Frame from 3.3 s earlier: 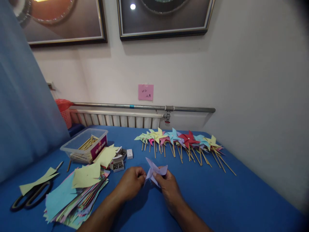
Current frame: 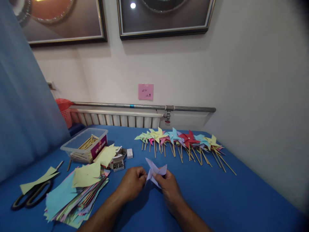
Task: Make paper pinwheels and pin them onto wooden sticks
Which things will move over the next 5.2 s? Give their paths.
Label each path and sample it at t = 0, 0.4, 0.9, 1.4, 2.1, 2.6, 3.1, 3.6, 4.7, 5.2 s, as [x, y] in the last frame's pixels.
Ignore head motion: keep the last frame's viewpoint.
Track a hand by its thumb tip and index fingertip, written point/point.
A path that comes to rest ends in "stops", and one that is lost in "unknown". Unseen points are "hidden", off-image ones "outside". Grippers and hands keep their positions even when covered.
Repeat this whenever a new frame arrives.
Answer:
left hand: [144, 177]/[146, 181] [145, 176]/[146, 181] [144, 176]/[145, 177] [145, 177]/[147, 179] [145, 178]/[146, 180] [146, 179]/[146, 181] [146, 179]/[146, 181] [147, 180]/[146, 182] [151, 181]/[145, 185] [150, 181]/[146, 184]

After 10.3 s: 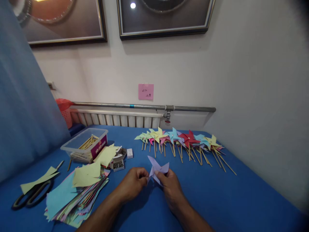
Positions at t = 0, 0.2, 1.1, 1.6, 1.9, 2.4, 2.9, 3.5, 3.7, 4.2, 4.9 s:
purple paper pinwheel: [157, 170] [157, 170] [157, 170] [157, 170] [157, 170] [157, 170] [157, 170] [158, 168] [160, 167] [158, 162] [154, 157]
thin wooden stick: hidden hidden hidden hidden hidden hidden [144, 192] [147, 191] [149, 189] [149, 184] [150, 180]
left hand: [146, 181]/[147, 182] [146, 182]/[147, 182] [147, 181]/[147, 182] [148, 181]/[146, 182] [148, 182]/[147, 182] [147, 181]/[147, 182] [150, 186]/[145, 187] [150, 189]/[148, 187] [150, 190]/[149, 188] [151, 186]/[149, 184] [155, 178]/[148, 179]
right hand: [154, 169]/[154, 167] [153, 169]/[154, 168] [154, 169]/[155, 168] [154, 169]/[155, 169] [154, 169]/[155, 169] [155, 169]/[156, 167] [155, 168]/[156, 165] [157, 166]/[157, 163] [158, 165]/[158, 162] [163, 159]/[160, 163] [148, 172]/[151, 178]

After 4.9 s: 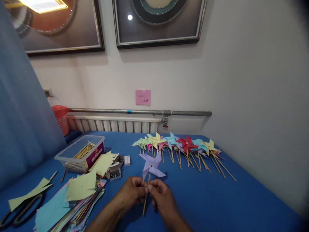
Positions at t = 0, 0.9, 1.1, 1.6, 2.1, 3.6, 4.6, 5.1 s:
purple paper pinwheel: [152, 165] [152, 166] [152, 167] [151, 165] [147, 160] [140, 155] [167, 138] [166, 140]
thin wooden stick: [147, 190] [148, 191] [149, 192] [148, 190] [146, 184] [143, 178] [172, 154] [171, 154]
left hand: [152, 188]/[146, 190] [152, 192]/[147, 192] [153, 192]/[147, 192] [152, 189]/[146, 191] [148, 185]/[145, 186] [147, 178]/[142, 182] [148, 182]/[143, 186] [149, 187]/[147, 191]
right hand: [145, 182]/[149, 188] [145, 182]/[150, 188] [145, 183]/[151, 188] [146, 183]/[150, 187] [143, 194]/[145, 199] [145, 195]/[146, 200] [167, 158]/[166, 161] [169, 158]/[169, 160]

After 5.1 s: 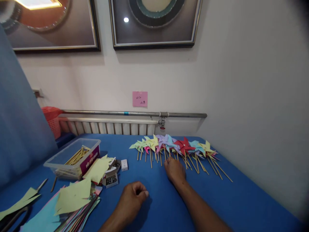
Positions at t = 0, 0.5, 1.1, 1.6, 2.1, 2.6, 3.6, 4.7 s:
left hand: [148, 192]/[145, 197] [147, 193]/[144, 197] [146, 193]/[144, 196] [146, 193]/[144, 197] [146, 193]/[145, 197] [146, 192]/[144, 197] [141, 191]/[142, 195] [139, 192]/[141, 197]
right hand: [167, 160]/[167, 163] [166, 161]/[166, 163] [166, 161]/[166, 163] [166, 161]/[166, 163] [166, 162]/[166, 163] [165, 157]/[165, 162] [145, 198]/[151, 218] [148, 199]/[147, 209]

